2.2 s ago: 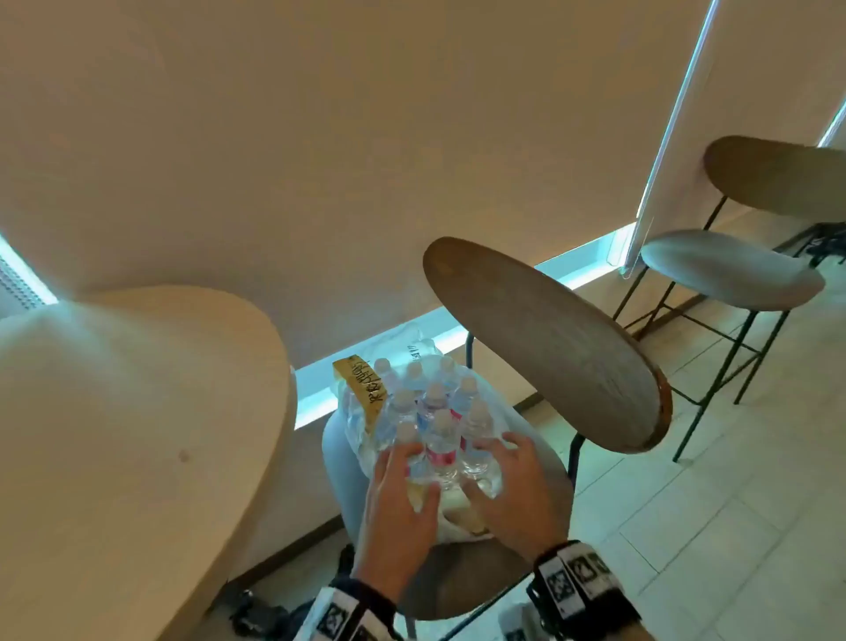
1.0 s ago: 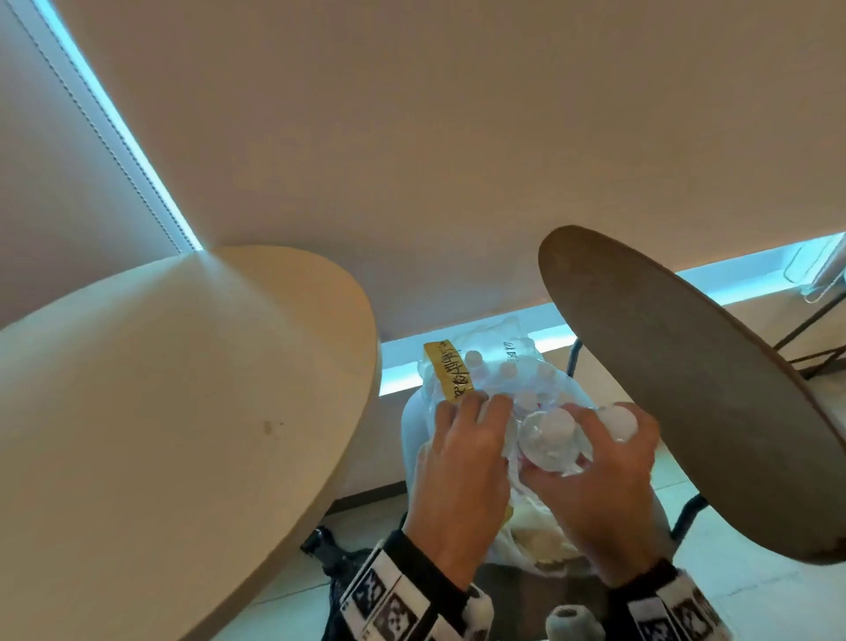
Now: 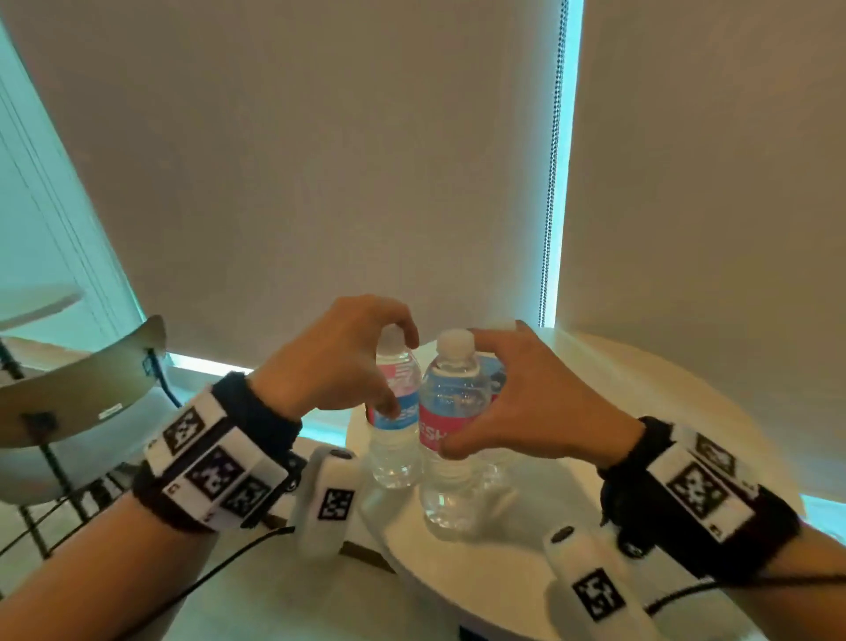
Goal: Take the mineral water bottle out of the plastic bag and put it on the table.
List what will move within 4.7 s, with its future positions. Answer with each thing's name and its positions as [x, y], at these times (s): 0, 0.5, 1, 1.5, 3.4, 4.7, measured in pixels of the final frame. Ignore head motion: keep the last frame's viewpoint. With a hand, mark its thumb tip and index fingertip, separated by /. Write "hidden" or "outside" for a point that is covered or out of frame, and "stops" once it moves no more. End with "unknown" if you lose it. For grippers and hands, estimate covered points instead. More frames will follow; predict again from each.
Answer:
water bottle with pink and blue label: [394, 410] [382, 383] [389, 360] stops
water bottle with pink and blue label: [453, 434] [424, 409] stops
water bottle with pink and blue label: [490, 410] [464, 375] [471, 347] stops
water bottle with pink and blue label: hidden hidden hidden hidden [734, 461] [483, 410]
water bottle with pink and blue label: hidden hidden hidden hidden outside [579, 379]
left hand: [403, 413]/[414, 348] [389, 389]/[404, 325] unknown
right hand: [426, 443]/[429, 366] [409, 430]/[403, 353] [487, 448]/[494, 334] outside outside outside

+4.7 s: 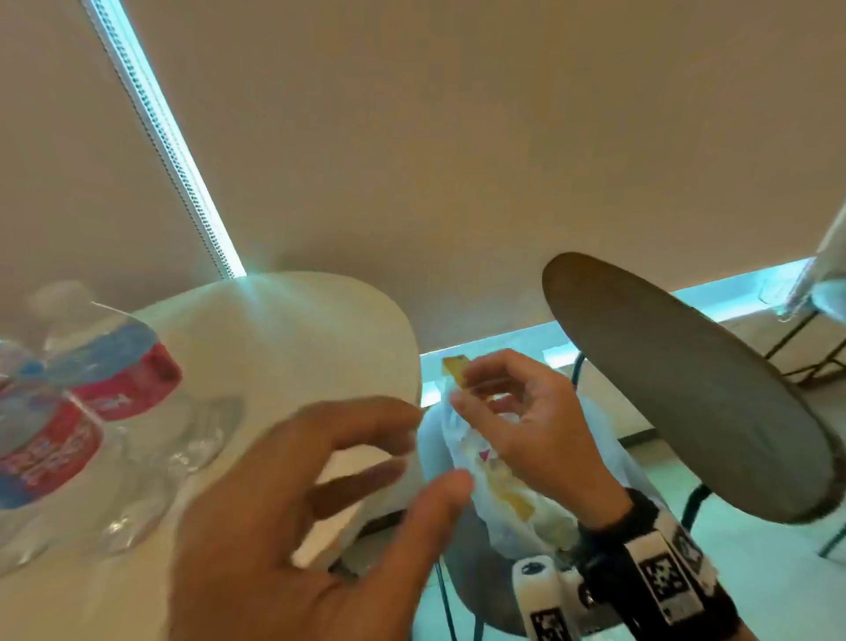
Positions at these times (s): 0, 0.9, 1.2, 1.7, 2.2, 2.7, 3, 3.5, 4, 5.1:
water bottle with pink and blue label: hidden hidden [496, 446] [540, 443] [396, 363] [187, 413] [189, 411] [176, 398] stops
water bottle with pink and blue label: hidden [509, 423] [511, 433] [570, 415] [469, 277] [273, 346] [263, 347] stops
left hand: [480, 502]/[438, 431] [507, 438]/[464, 424] [512, 449]/[483, 426] [574, 457]/[544, 408] [478, 365]/[413, 291] [235, 380]/[174, 345] [230, 382]/[162, 337] [558, 455]/[554, 427] [552, 427]/[528, 400] [547, 437]/[537, 404]
right hand: [452, 396]/[460, 380] [504, 436]/[504, 390] [508, 445]/[513, 403] [558, 437]/[568, 379] [466, 300]/[469, 160] [247, 353]/[228, 242] [229, 359]/[220, 249] [498, 396]/[501, 377] [546, 425]/[555, 411] [546, 420]/[561, 399]

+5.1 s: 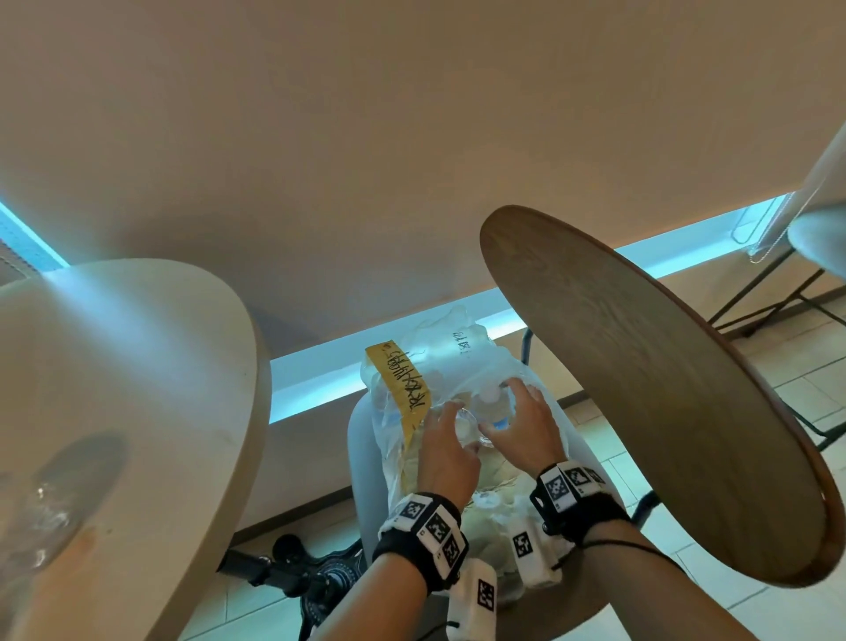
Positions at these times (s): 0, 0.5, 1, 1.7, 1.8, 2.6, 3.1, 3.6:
water bottle with pink and blue label: [463, 426] [462, 463] [176, 592] outside outside outside stops
water bottle with pink and blue label: [496, 407] [507, 453] [362, 469] outside outside stops
left hand: [476, 444]/[466, 403] [480, 478]/[466, 430] outside/[95, 514] outside outside unknown
right hand: [477, 421]/[496, 392] [482, 477]/[491, 431] [322, 595]/[370, 317] outside outside [296, 326]/[291, 273] [481, 449]/[474, 443] [504, 442]/[496, 435]

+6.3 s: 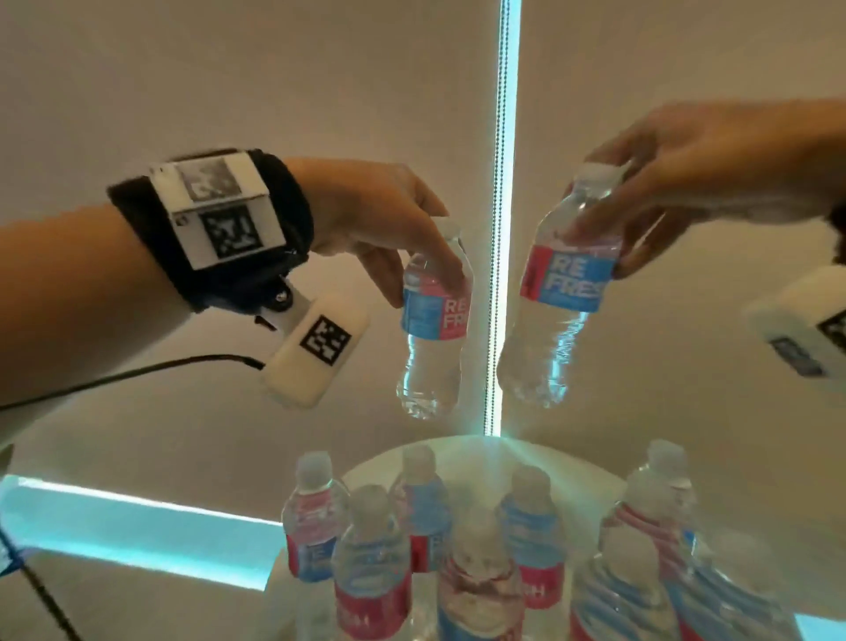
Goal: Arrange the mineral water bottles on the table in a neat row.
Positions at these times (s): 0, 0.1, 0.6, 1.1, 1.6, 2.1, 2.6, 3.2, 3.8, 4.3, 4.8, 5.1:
water bottle with pink and blue label: [645, 522] [645, 522] [645, 522] [645, 522] [645, 522] [645, 522] [645, 522] [594, 461] [523, 395] [518, 401] [520, 401] [510, 401]
water bottle with pink and blue label: [665, 482] [665, 482] [665, 482] [665, 482] [665, 482] [665, 482] [665, 482] [642, 459] [562, 406] [550, 409] stops
water bottle with pink and blue label: [434, 324] [403, 328] [406, 390] [423, 393] [446, 405] stops
water bottle with pink and blue label: [560, 291] [502, 314] [466, 401] stops
left hand: [461, 296]/[459, 279] [430, 315]/[434, 292] [430, 388]/[433, 369] [441, 392]/[444, 376] [451, 366]/[439, 340] [550, 397]/[567, 352] [679, 544]/[739, 532] [573, 388]/[600, 391] [528, 360]/[533, 356] [519, 363]/[528, 363] [518, 367]/[528, 366] [523, 371]/[532, 357]
right hand: [595, 214]/[582, 214] [498, 281]/[503, 272] [452, 382]/[458, 348] [464, 387]/[468, 361] [468, 375]/[474, 345] [620, 350]/[601, 351] [676, 512]/[629, 451] [653, 429]/[631, 389] [562, 381]/[557, 356] [547, 386]/[537, 363] [549, 390]/[537, 361] [551, 390]/[546, 352]

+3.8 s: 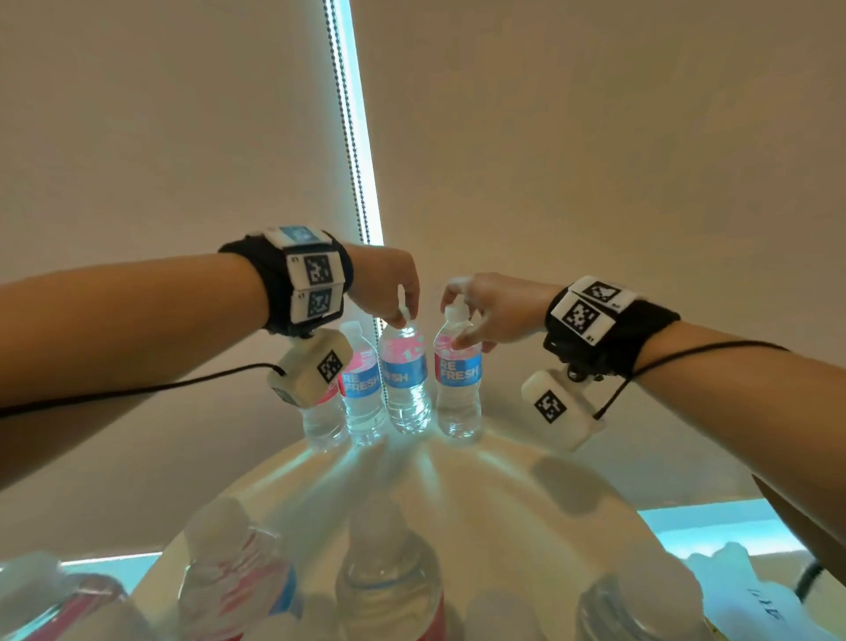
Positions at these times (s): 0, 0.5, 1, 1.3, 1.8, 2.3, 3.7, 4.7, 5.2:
water bottle with pink and blue label: [238, 582] [238, 582] [238, 582] [238, 582] [238, 582] [238, 582] [288, 419] [307, 440] [307, 440]
water bottle with pink and blue label: [389, 582] [389, 582] [389, 582] [389, 582] [389, 582] [389, 582] [348, 412] [332, 417] [332, 417]
water bottle with pink and blue label: [404, 370] [402, 376] [401, 379] [384, 383] stops
water bottle with pink and blue label: [457, 370] [447, 374] [446, 374] [444, 375] [423, 368] stops
left hand: [409, 324]/[417, 318] [404, 328]/[415, 325] [402, 333]/[415, 329] [406, 337]/[419, 317] [372, 308]/[398, 276] [216, 591]/[287, 522] [289, 363]/[308, 356] [238, 340]/[267, 292] unknown
right hand: [451, 343]/[444, 312] [438, 350]/[427, 323] [440, 354]/[427, 321] [441, 354]/[435, 308] [457, 341]/[441, 302] [346, 606]/[287, 542] [337, 360]/[325, 352] [373, 314]/[358, 306] outside/[541, 506]

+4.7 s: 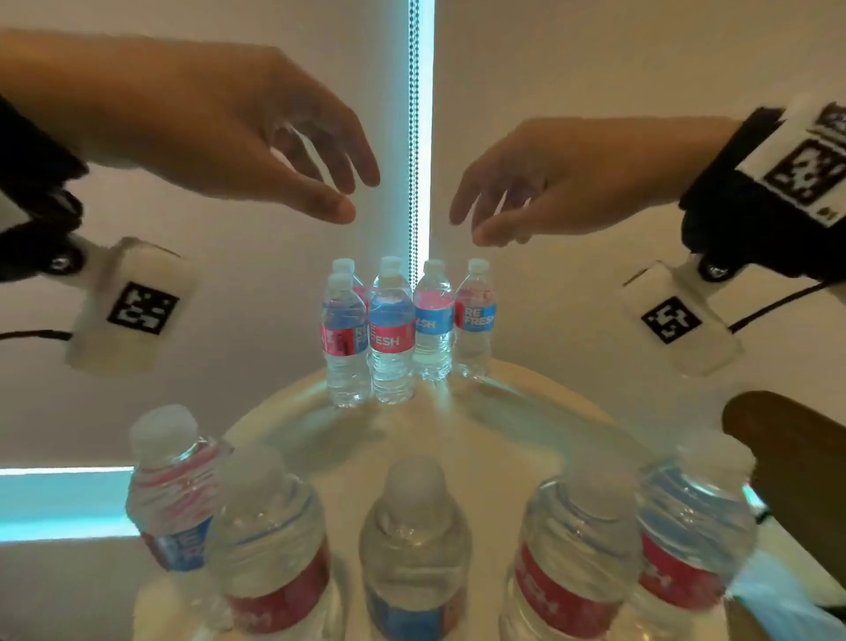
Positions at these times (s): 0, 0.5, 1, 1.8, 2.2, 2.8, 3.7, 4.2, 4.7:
water bottle with pink and blue label: [176, 518] [176, 518] [176, 518] [176, 518] [176, 518] [176, 518] [186, 537] [274, 426] [345, 368]
water bottle with pink and blue label: [271, 562] [271, 562] [271, 562] [271, 562] [271, 562] [271, 562] [274, 577] [349, 429] [406, 374]
water bottle with pink and blue label: [571, 562] [571, 562] [523, 522] [440, 332] [441, 339] [442, 349] stops
water bottle with pink and blue label: [687, 542] [687, 542] [635, 496] [490, 341] [481, 342] [485, 340] [477, 344] [469, 349] [469, 349]
right hand: [468, 235]/[446, 228] [785, 543]/[648, 388] [708, 509]/[653, 409] [491, 317]/[486, 274] [479, 316]/[475, 279] [480, 319]/[484, 269] [238, 554]/[154, 517] [346, 356]/[309, 348] [406, 325]/[384, 316]

